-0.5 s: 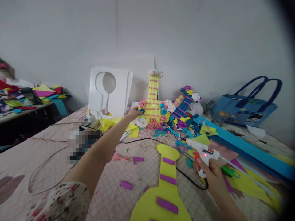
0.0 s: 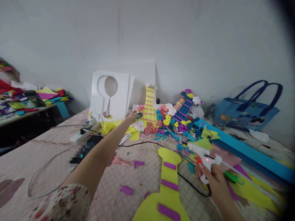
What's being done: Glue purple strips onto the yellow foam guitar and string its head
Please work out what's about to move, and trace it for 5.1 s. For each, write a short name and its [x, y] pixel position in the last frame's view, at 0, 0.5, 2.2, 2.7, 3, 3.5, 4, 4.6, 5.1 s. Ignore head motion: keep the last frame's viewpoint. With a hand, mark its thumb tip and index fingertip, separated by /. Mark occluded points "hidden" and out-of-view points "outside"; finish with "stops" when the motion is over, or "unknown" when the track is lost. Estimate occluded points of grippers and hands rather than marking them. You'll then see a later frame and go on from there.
white hot glue gun: [206, 159] [206, 160] hidden hidden hidden [204, 161] [191, 161] [188, 151] [200, 152]
yellow foam guitar with purple strips: [169, 201] [169, 201] [169, 201] [169, 201] [169, 201] [169, 201] [172, 207] [165, 203] [165, 203]
yellow guitar decorated with flowers: [149, 113] [149, 101] [152, 87] stops
left hand: [140, 111]/[141, 111] [142, 107]/[140, 105] [143, 95]/[138, 89] [147, 152]/[148, 151] [142, 139]/[144, 138] [152, 204]/[152, 191] [151, 214]/[156, 193] [140, 173]/[143, 165] [136, 162]/[137, 158]

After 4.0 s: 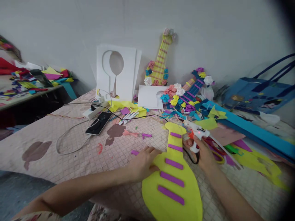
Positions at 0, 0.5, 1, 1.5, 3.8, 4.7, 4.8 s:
white hot glue gun: [196, 131] [195, 123] [207, 124] [206, 125] hidden [223, 122] [226, 123]
yellow foam guitar with purple strips: [173, 170] [169, 163] [169, 163] [170, 166] [164, 153] stops
left hand: [157, 169]/[162, 155] [148, 142]/[150, 136] [143, 134]/[144, 131] outside [146, 127]/[153, 125] [136, 152]/[136, 152] [136, 149]/[137, 149]
right hand: [193, 136]/[193, 142] [191, 127]/[192, 132] [200, 128]/[200, 131] [198, 129]/[200, 132] unknown

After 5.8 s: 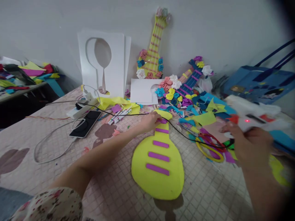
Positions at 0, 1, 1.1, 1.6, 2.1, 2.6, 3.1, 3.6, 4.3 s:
white hot glue gun: [229, 119] [212, 123] [212, 123] [209, 123] [201, 124] [191, 132] [191, 132] [194, 129] [190, 132]
yellow foam guitar with purple strips: [159, 155] [159, 156] [157, 156] [153, 158] stops
short purple foam strip: [161, 122] [160, 126] [160, 126] [159, 128] [161, 117] [162, 118] stops
left hand: [159, 122]/[161, 121] [183, 170]/[181, 159] [181, 174]/[178, 162] [159, 128]/[161, 126] [161, 119]/[160, 121] [161, 118]/[163, 119] [162, 118]/[164, 119] [165, 121]/[164, 122] [164, 120]/[165, 121]

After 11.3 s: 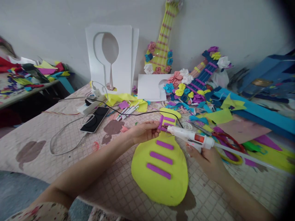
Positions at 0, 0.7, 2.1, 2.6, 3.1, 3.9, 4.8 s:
white hot glue gun: [195, 138] [198, 137] [191, 142] [225, 124] [225, 124] [225, 123] [229, 122]
short purple foam strip: [160, 123] [162, 125] [159, 124] [168, 136] [169, 138] [167, 138] [169, 143]
left hand: [161, 124]/[159, 125] [162, 127]/[161, 128] [160, 125]/[158, 126] [165, 136]/[167, 137] [167, 137]/[168, 139] [163, 134]/[169, 137] [166, 145]/[172, 138]
right hand: [187, 146]/[187, 149] [189, 144]/[193, 152] [186, 150]/[183, 149] [215, 127]/[215, 137] unknown

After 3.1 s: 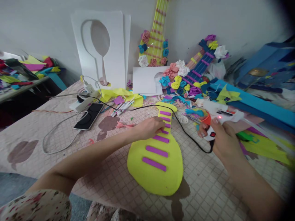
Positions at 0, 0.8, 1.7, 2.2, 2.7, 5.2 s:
white hot glue gun: [219, 115] [219, 115] [223, 113] [241, 110] [202, 109] hidden
left hand: [162, 130]/[164, 133] [158, 128]/[164, 131] [161, 139]/[167, 131] [146, 138]/[145, 132] [144, 137]/[144, 132] [148, 118]/[148, 116]

